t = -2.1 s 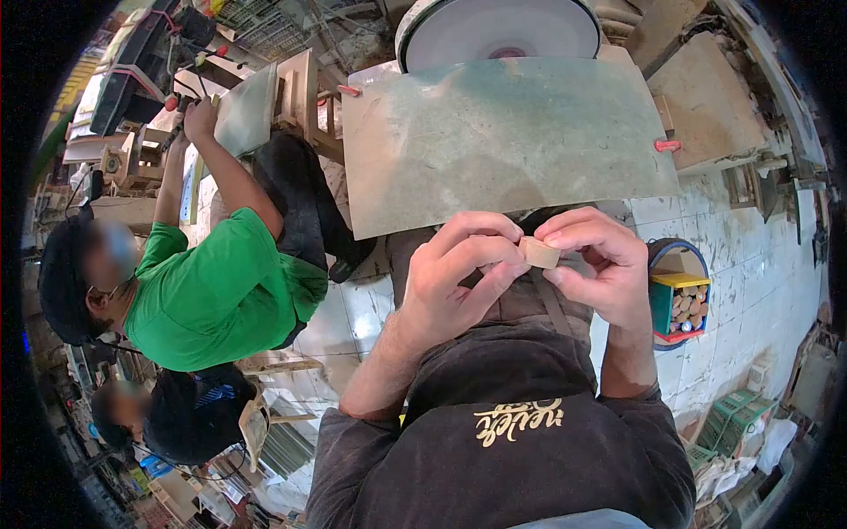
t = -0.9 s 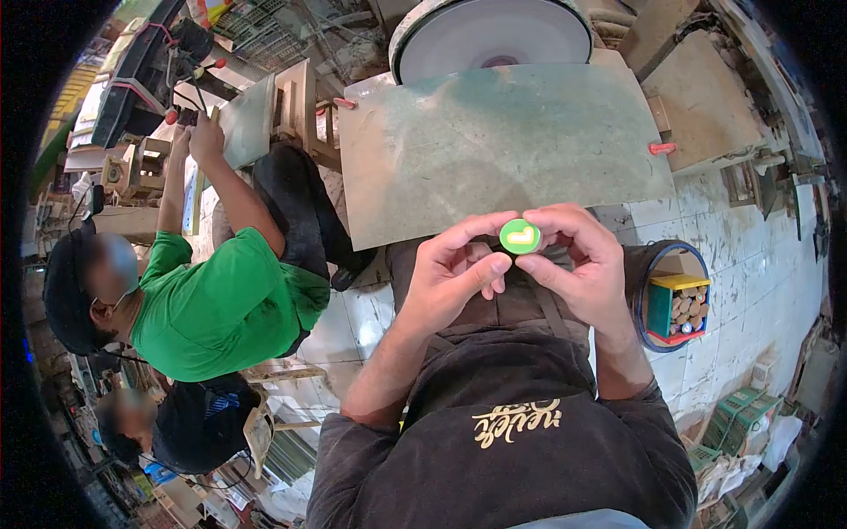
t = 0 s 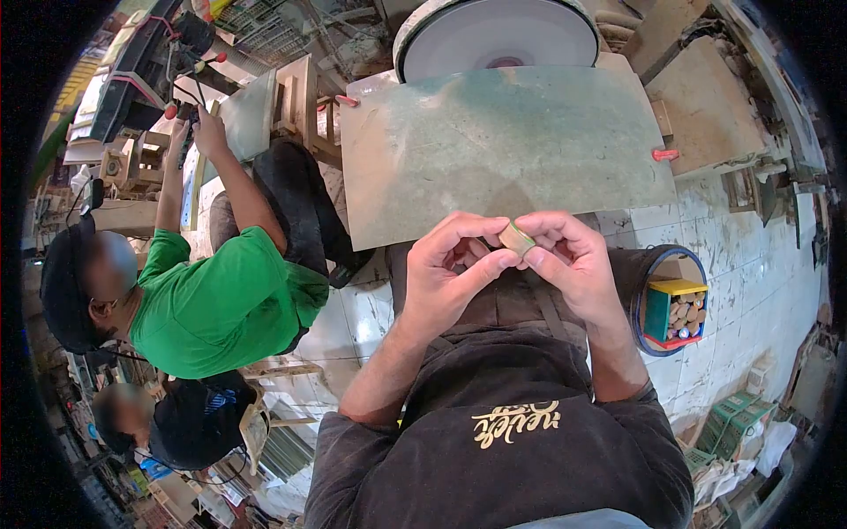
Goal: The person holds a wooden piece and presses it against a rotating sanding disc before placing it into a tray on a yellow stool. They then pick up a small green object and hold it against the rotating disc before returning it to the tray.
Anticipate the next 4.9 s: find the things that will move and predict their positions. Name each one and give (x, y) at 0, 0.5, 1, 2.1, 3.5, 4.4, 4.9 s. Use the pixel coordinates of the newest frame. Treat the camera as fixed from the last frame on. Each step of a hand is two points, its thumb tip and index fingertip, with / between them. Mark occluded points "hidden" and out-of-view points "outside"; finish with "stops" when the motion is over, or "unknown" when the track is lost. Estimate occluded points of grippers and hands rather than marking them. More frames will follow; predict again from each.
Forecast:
round wooden piece with green face: (516, 239) (502, 158) (479, 88) (479, 70) stops
left hand: (506, 258)/(506, 222) (491, 204)/(485, 182) (476, 113)/(476, 97) (466, 94)/(471, 80) (470, 92)/(474, 79) (470, 92)/(469, 85) (469, 90)/(468, 84)
right hand: (531, 256)/(520, 223) (509, 172)/(509, 159) (490, 101)/(490, 92) (480, 80)/(485, 74) stops

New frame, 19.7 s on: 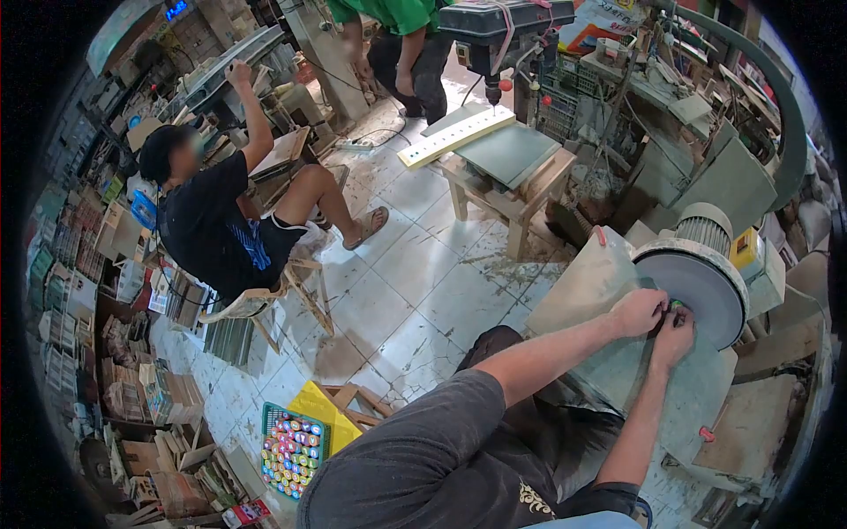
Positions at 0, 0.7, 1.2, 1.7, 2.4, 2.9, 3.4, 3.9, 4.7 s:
round wooden piece with green face: (674, 305) (673, 306) (673, 306) (647, 303) (267, 388) (271, 440) (270, 442) hidden hidden
left hand: (658, 311)/(660, 307) (656, 311)/(658, 307) (655, 312)/(658, 307) (648, 312)/(649, 298) (273, 385)/(267, 379) (278, 440)/(269, 438) (274, 441)/(269, 441) (273, 436)/(268, 435) (436, 390)/(438, 384)
right hand: (674, 309)/(680, 310) (675, 305)/(679, 307) (676, 308)/(679, 309) (678, 306)/(672, 309) (659, 323)/(659, 326) (660, 323)/(661, 325) (659, 321)/(663, 324) (662, 322)/(666, 322) (661, 326)/(659, 330)

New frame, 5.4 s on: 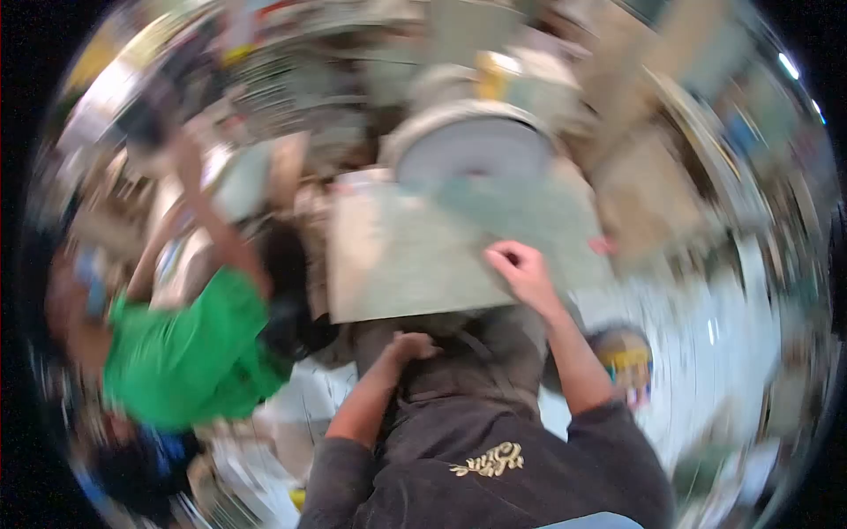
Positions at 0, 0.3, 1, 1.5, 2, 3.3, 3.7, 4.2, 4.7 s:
small round wooden piece: hidden hidden hidden hidden (649, 365) (462, 219) stops
left hand: (442, 350)/(429, 345) (441, 348)/(439, 341) (433, 342)/(433, 334) (435, 343)/(435, 335) (432, 342)/(431, 334) (488, 307)/(497, 287) (458, 226)/(456, 222) stops
right hand: (491, 254)/(489, 256) (617, 316)/(615, 316) (643, 367)/(649, 360) (647, 369)/(650, 363) (650, 367)/(652, 361) (465, 230)/(466, 219) (466, 228)/(466, 219) (461, 226)/(465, 217) (459, 225)/(463, 216)

